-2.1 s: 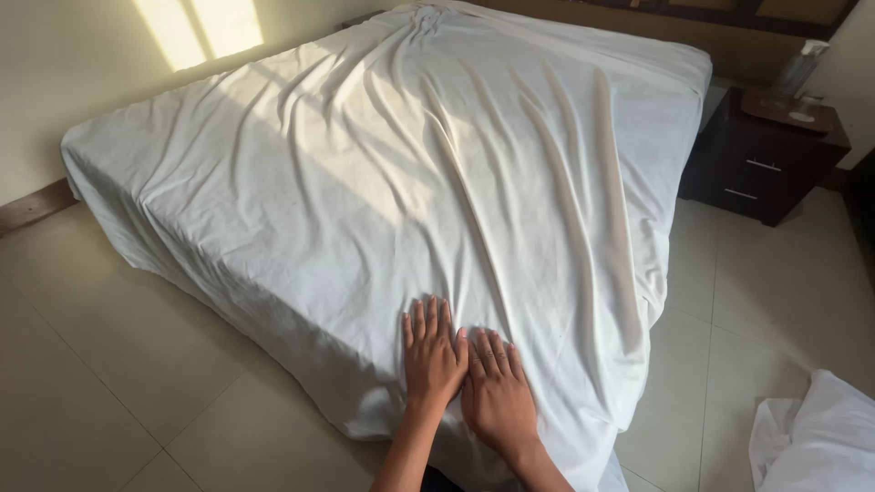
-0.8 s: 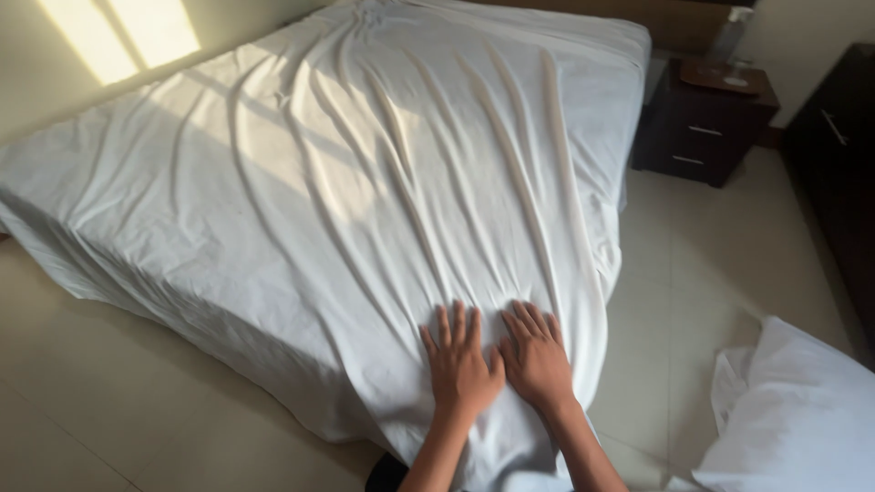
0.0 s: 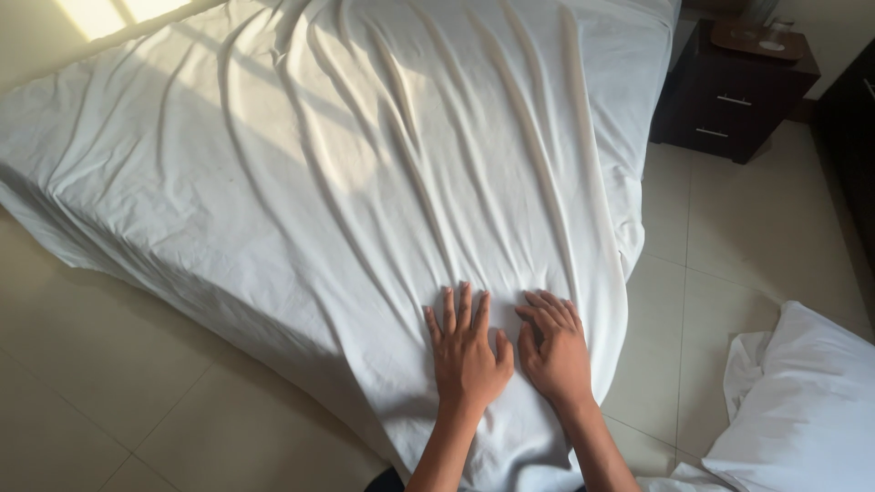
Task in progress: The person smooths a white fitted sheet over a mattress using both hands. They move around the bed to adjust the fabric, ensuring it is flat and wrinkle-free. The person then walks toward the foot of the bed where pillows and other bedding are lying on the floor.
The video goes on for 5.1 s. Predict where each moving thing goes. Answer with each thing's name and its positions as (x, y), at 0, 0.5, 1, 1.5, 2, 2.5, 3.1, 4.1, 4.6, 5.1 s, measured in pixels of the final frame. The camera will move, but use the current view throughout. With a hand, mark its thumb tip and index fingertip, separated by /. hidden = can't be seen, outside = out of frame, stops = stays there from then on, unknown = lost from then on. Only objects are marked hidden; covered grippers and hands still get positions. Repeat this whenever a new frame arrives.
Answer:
white fitted sheet: (362, 164) (376, 152) (369, 147) stops
left hand: (498, 333)/(483, 294) (496, 321)/(483, 282) (495, 317)/(481, 279) (511, 299)/(488, 262) (574, 46)/(543, 9) outside outside outside outside outside
right hand: (527, 326)/(520, 310) (526, 312)/(520, 298) (524, 309)/(517, 294) (532, 291)/(530, 269) (643, 11)/outside outside outside outside outside outside

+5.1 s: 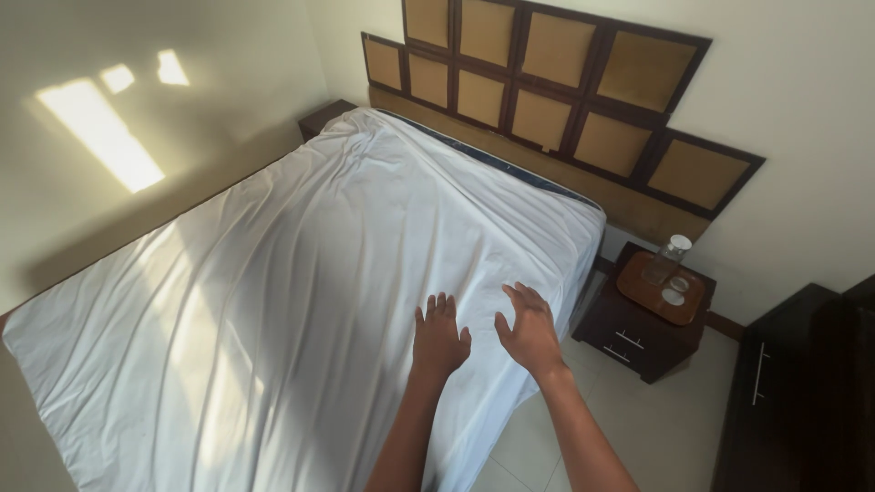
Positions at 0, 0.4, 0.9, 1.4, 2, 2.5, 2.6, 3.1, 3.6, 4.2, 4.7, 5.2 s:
left hand: (463, 331)/(447, 297) (465, 306)/(451, 274) (495, 261)/(483, 236) (517, 244)/(497, 218) (523, 235)/(503, 210) (558, 213)/(537, 191) (561, 211)/(540, 189) (555, 205)/(537, 183) (554, 203)/(535, 183) (559, 193)/(539, 178) (553, 208)/(535, 195) (554, 222)/(536, 211)
right hand: (499, 315)/(507, 287) (502, 295)/(509, 268) (534, 251)/(538, 228) (556, 226)/(557, 202) (559, 222)/(559, 200) (589, 195)/(585, 174) (591, 191)/(588, 171) (580, 198)/(575, 179) (583, 191)/(577, 174) (583, 170)/(575, 158) (574, 188)/(566, 177) (567, 205)/(559, 195)

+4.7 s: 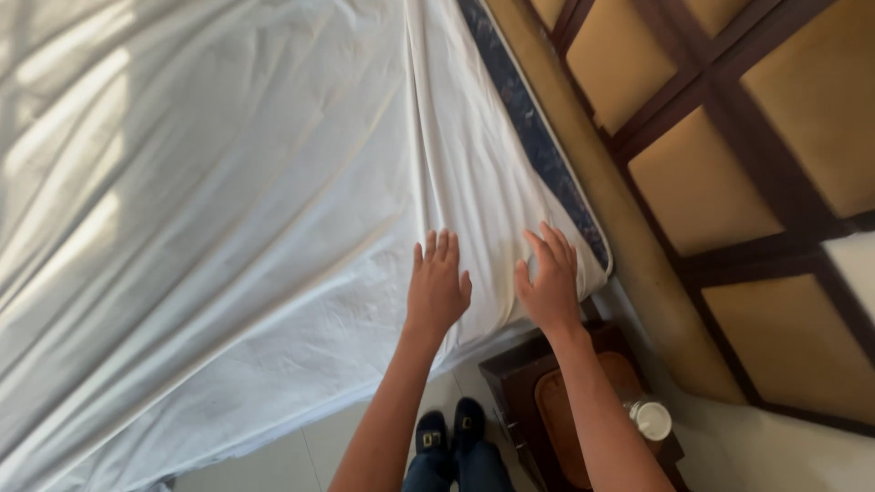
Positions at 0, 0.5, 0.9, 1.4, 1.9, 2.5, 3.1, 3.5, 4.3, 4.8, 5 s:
white fitted sheet: (232, 184) (232, 184) (232, 184) (232, 184) (362, 273) (333, 265) (317, 267) (303, 270) (314, 276) (362, 249) (386, 242)
left hand: (463, 274)/(451, 235) (466, 288)/(452, 252) (470, 304)/(453, 270) (447, 320)/(433, 293) (450, 298)/(433, 280) (439, 297)/(426, 278) (438, 301)/(417, 282) (432, 302)/(412, 282) (433, 306)/(413, 287) (496, 298)/(486, 274) (521, 302)/(521, 276)
right hand: (520, 262)/(524, 232) (506, 275)/(506, 248) (497, 297)/(494, 269) (469, 313)/(469, 290) (458, 299)/(457, 279) (447, 298)/(448, 275) (463, 289)/(474, 266) (463, 282)/(476, 261) (458, 288)/(462, 264) (524, 267)/(534, 251) (532, 269)/(545, 249)

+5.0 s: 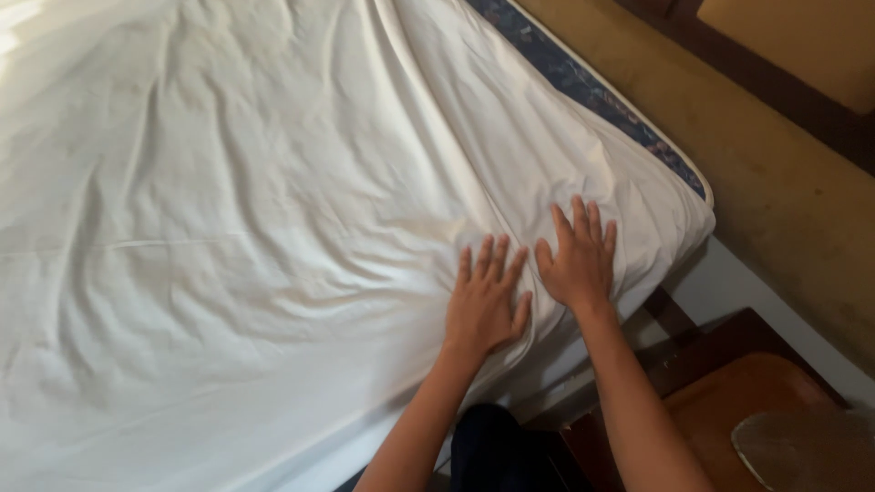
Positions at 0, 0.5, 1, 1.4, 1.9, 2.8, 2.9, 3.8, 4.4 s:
white fitted sheet: (267, 198) (288, 203) (299, 200) (256, 181) (305, 158) (393, 89) (400, 82) (386, 110) (264, 162)
left hand: (528, 295)/(521, 246) (549, 259)/(533, 216) (564, 261)/(548, 215) (555, 273)/(548, 224) (564, 230)/(545, 183) (598, 159)/(582, 117) (613, 154)/(597, 112) (620, 178)/(612, 148) (541, 241)/(525, 201)
right hand: (540, 242)/(556, 206) (545, 215)/(565, 178) (556, 209)/(573, 173) (561, 224)/(586, 189) (602, 177)/(615, 152) (649, 160)/(656, 141) (666, 155)/(673, 135) (651, 158)/(639, 150) (541, 204)/(569, 174)

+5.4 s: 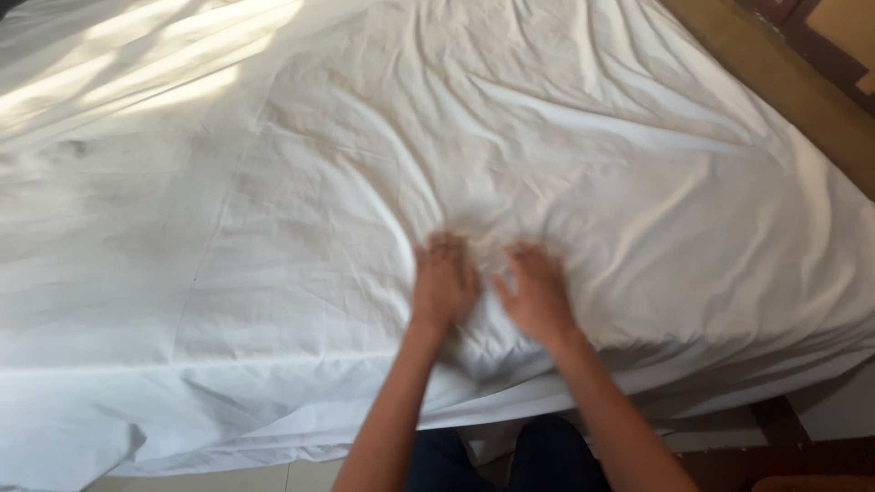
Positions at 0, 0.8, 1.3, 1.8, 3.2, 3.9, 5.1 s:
white fitted sheet: (355, 171) (324, 185) (294, 213) (300, 222) (342, 191) (350, 186) (363, 165)
left hand: (470, 264)/(457, 237) (371, 271)/(357, 242) (277, 290)/(241, 272) (293, 287)/(257, 267) (450, 277)/(437, 242) (486, 276)/(477, 239) (500, 237)/(491, 201)
right hand: (496, 279)/(508, 248) (424, 282)/(438, 245) (364, 299)/(368, 264) (408, 289)/(411, 258) (516, 270)/(526, 237) (547, 258)/(564, 229) (510, 231)/(522, 207)

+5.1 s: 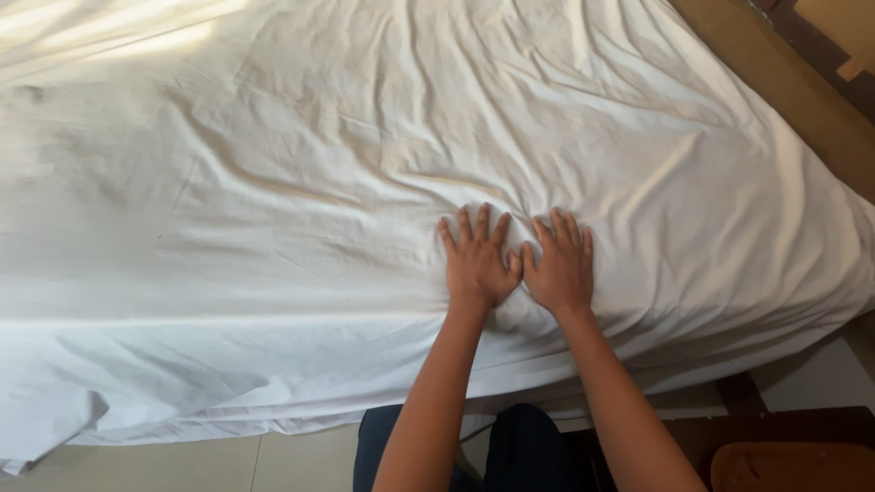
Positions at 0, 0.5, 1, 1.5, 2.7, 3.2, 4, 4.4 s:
white fitted sheet: (355, 164) (358, 170) (304, 91) stops
left hand: (516, 254)/(505, 213) (520, 282)/(502, 235) (502, 222)/(498, 223) (566, 126)/(552, 144) outside outside outside outside
right hand: (524, 246)/(538, 219) (526, 290)/(541, 245) (617, 227)/(599, 211) (748, 82)/(708, 82) outside unknown

